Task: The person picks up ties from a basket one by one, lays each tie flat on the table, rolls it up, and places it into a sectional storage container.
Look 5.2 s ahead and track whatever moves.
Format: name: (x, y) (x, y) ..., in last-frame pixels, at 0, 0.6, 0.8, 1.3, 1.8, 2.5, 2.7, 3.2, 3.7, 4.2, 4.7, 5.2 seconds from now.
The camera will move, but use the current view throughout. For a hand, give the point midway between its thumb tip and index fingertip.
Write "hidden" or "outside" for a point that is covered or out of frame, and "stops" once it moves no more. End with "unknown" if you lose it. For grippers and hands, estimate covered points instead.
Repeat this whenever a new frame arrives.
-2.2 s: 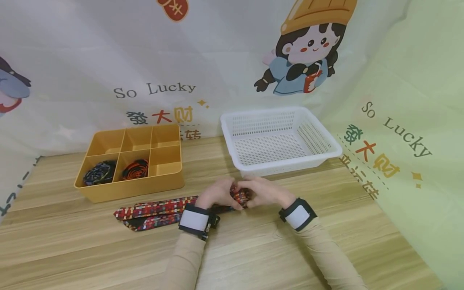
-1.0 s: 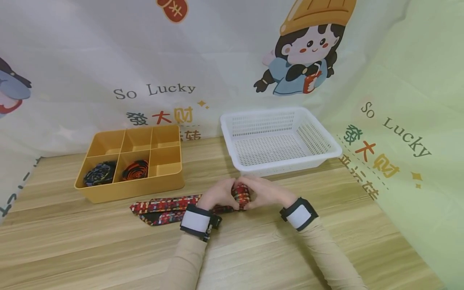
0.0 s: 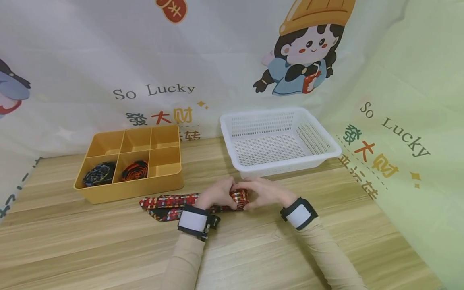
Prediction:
left hand: (230, 196) (233, 197) (232, 196) (235, 196) (229, 196) (232, 193) (228, 194) (233, 191) (231, 192) (231, 192) (209, 192) (205, 198)
right hand: (233, 196) (233, 196) (233, 196) (232, 197) (233, 194) (234, 191) (235, 190) (234, 190) (234, 192) (233, 192) (242, 187) (243, 189)

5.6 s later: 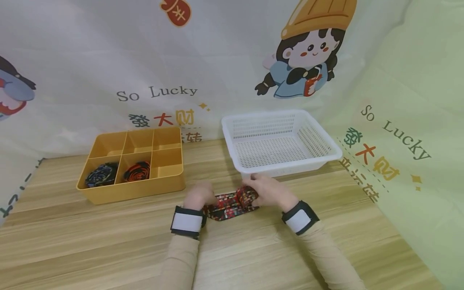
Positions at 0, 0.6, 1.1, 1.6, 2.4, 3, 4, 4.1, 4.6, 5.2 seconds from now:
left hand: (212, 198) (237, 195) (234, 196) (229, 198) (236, 194) (236, 189) (226, 180) (225, 182) (207, 175) (145, 180)
right hand: (241, 192) (237, 193) (236, 196) (234, 196) (235, 195) (235, 194) (225, 190) (224, 192) stops

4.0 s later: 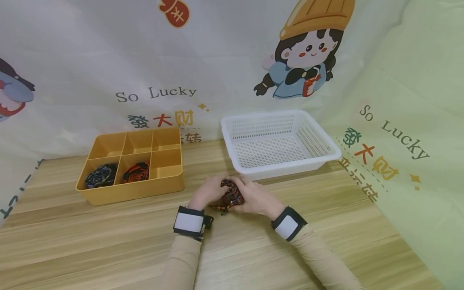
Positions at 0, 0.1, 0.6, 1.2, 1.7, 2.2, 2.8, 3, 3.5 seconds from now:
red multicolored checkered tie: (231, 195) (231, 197) (229, 199) (230, 199) (211, 187) (181, 152) (157, 153) (154, 159) hidden
left hand: (225, 180) (225, 182) (207, 175) (144, 180) stops
right hand: (224, 191) (223, 192) (224, 194) (224, 195) (208, 183) (180, 152) (159, 154) (157, 157) unknown

